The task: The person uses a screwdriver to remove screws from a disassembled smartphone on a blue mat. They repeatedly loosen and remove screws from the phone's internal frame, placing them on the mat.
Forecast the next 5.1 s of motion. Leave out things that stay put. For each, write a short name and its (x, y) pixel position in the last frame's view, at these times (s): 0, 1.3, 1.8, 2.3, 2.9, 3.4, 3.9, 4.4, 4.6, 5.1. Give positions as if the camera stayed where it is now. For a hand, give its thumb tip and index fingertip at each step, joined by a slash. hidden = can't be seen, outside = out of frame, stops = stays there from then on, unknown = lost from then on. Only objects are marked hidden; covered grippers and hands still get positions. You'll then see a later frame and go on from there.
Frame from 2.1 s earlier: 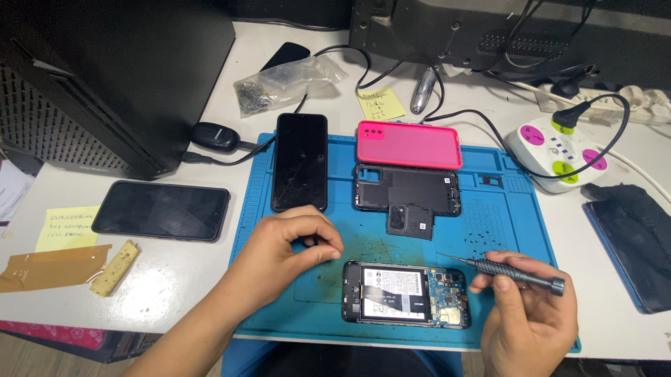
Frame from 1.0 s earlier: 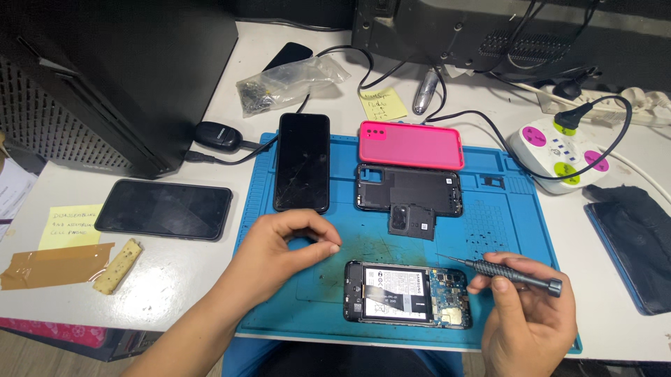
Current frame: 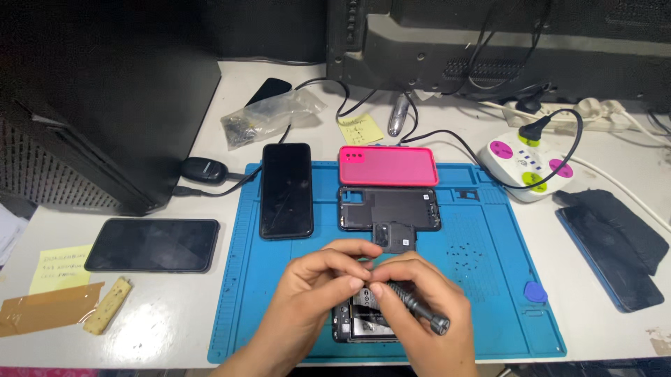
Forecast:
gray precision screwdriver: (407, 298) (410, 312) (467, 281) (469, 285) (469, 285) (467, 283) (461, 282) (385, 265) (370, 263) (371, 262)
left hand: (360, 282)/(364, 280) (357, 279)/(359, 291) (329, 281)/(328, 284) (338, 281)/(334, 281) (334, 283)/(337, 283) (331, 292)/(340, 285) (329, 292)/(339, 285) (342, 322)/(330, 285) (341, 326)/(331, 285) (339, 330)/(331, 284)
right hand: (374, 283)/(371, 284) (370, 287)/(372, 292) (449, 280)/(464, 272) (450, 286)/(465, 277) (450, 287)/(465, 277) (450, 287)/(463, 276) (446, 284)/(457, 273) (381, 275)/(379, 255) (367, 269)/(365, 254) (366, 269)/(366, 255)

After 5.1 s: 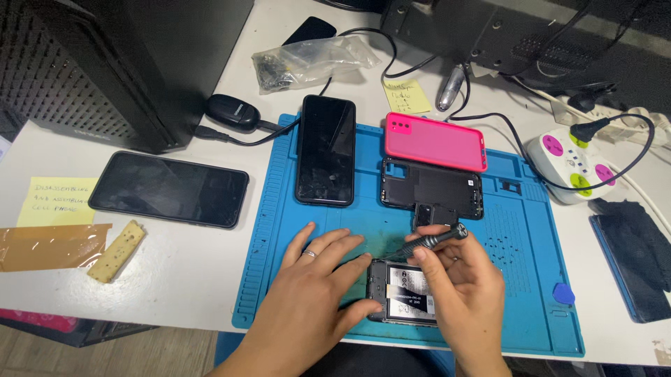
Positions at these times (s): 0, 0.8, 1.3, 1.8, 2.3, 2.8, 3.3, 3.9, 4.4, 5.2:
gray precision screwdriver: (426, 242) (406, 242) (402, 243) (408, 237) (409, 235) (398, 240) (409, 240) (414, 242) (405, 242) (415, 240)
right hand: (420, 249)/(420, 234) (416, 242)/(392, 233) (403, 245)/(396, 238) (391, 240)/(423, 242) (398, 240)/(391, 219) (403, 240)/(386, 233) (401, 241)/(403, 238) (404, 245)/(404, 219) (413, 245)/(397, 236) (393, 239)/(404, 232)

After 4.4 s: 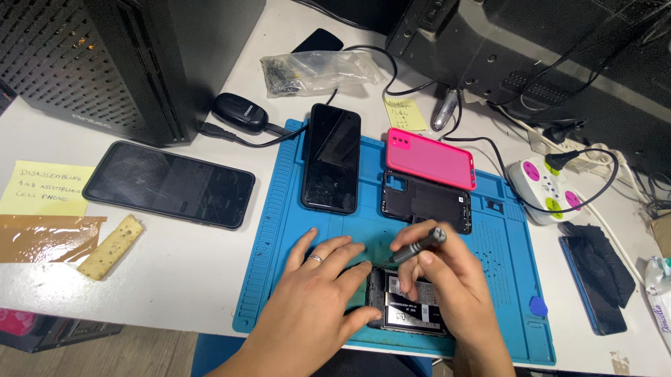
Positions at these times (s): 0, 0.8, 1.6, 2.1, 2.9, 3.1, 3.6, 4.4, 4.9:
gray precision screwdriver: (413, 249) (421, 247) (418, 247) (415, 236) (417, 248) (420, 249) (422, 241) (491, 255) (606, 292)
left hand: (378, 315)/(370, 268) (379, 313)/(368, 267) (380, 313)/(371, 266) (379, 313)/(370, 265) (380, 313)/(370, 265) (381, 311)/(371, 265) (380, 314)/(371, 266) (380, 311)/(373, 267) (427, 265)/(420, 260)
right hand: (423, 252)/(404, 243) (401, 246)/(412, 240) (412, 254)/(399, 246) (399, 247)/(399, 234) (412, 253)/(398, 246) (403, 249)/(411, 256) (406, 245)/(398, 227) (480, 258)/(490, 249) (620, 289)/(614, 287)

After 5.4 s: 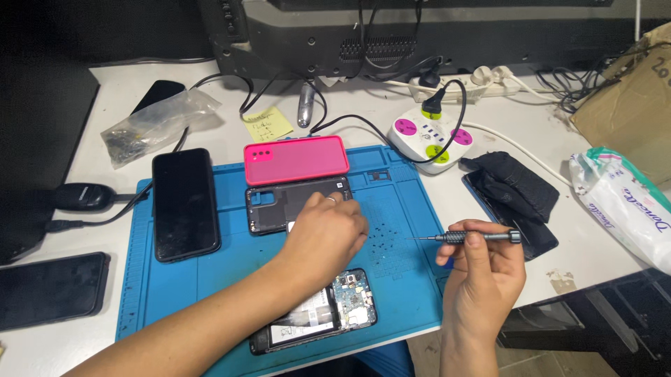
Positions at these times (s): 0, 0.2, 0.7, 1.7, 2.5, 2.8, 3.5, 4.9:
gray precision screwdriver: (467, 238) (466, 238) (471, 237) (462, 237) (462, 239) (462, 239) (463, 241) (278, 260)
left hand: (358, 236)/(353, 241) (354, 237)/(358, 238) (307, 239)/(313, 240) (259, 288)/(259, 290) (255, 300)/(261, 293) (252, 306)/(262, 298) (243, 313)/(258, 301) (248, 333)/(243, 296)
right hand: (472, 231)/(472, 229) (472, 232)/(471, 230) (475, 227)/(473, 226) (464, 229)/(465, 228) (466, 230)/(464, 230) (466, 231)/(464, 230) (467, 230)/(464, 231) (272, 268)/(272, 256)

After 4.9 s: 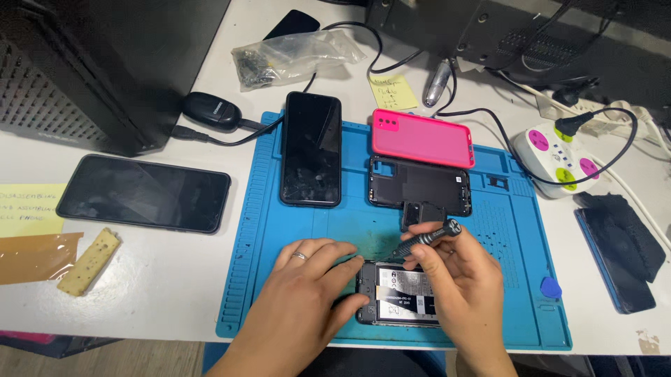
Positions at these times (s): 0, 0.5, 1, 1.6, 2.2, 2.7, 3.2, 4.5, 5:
gray precision screwdriver: (424, 240) (420, 241) (410, 245) (395, 244) (405, 245) (396, 251) (406, 248) (401, 247) (410, 243)
right hand: (418, 246)/(413, 233) (410, 250)/(408, 238) (410, 243)/(416, 248) (404, 242)/(388, 227) (389, 251)/(406, 241) (403, 254)/(402, 254) (389, 253)/(411, 242) (405, 254)/(388, 231) (385, 247)/(406, 248)

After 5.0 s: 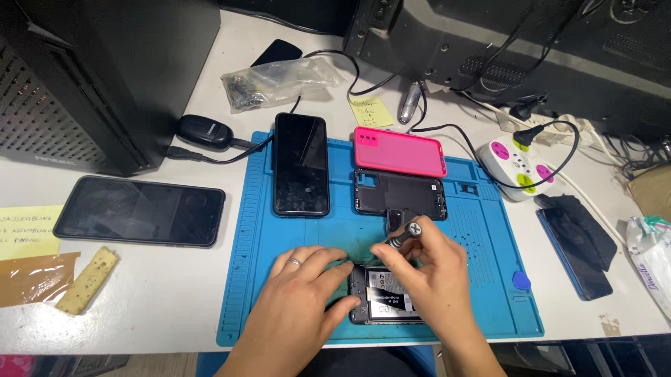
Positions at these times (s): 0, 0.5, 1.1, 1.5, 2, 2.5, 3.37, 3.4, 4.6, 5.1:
gray precision screwdriver: (396, 242) (393, 246) (403, 237) (399, 239) (397, 240) (586, 251) (586, 261) (587, 261) (563, 256) (562, 258)
left hand: (358, 302)/(351, 267) (358, 302)/(352, 267) (357, 303)/(351, 264) (356, 301)/(353, 267) (357, 298)/(352, 264) (365, 289)/(366, 255) (454, 231)/(449, 230) (454, 231)/(448, 230) (362, 278)/(364, 279) (361, 281)/(361, 282)
right hand: (374, 247)/(393, 247) (398, 248)/(381, 242) (385, 240)/(382, 234) (399, 246)/(389, 242) (377, 242)/(412, 255) (599, 248)/(592, 247) (600, 259)/(587, 254) (601, 259)/(587, 255) (584, 256)/(567, 254) (583, 258)/(567, 257)

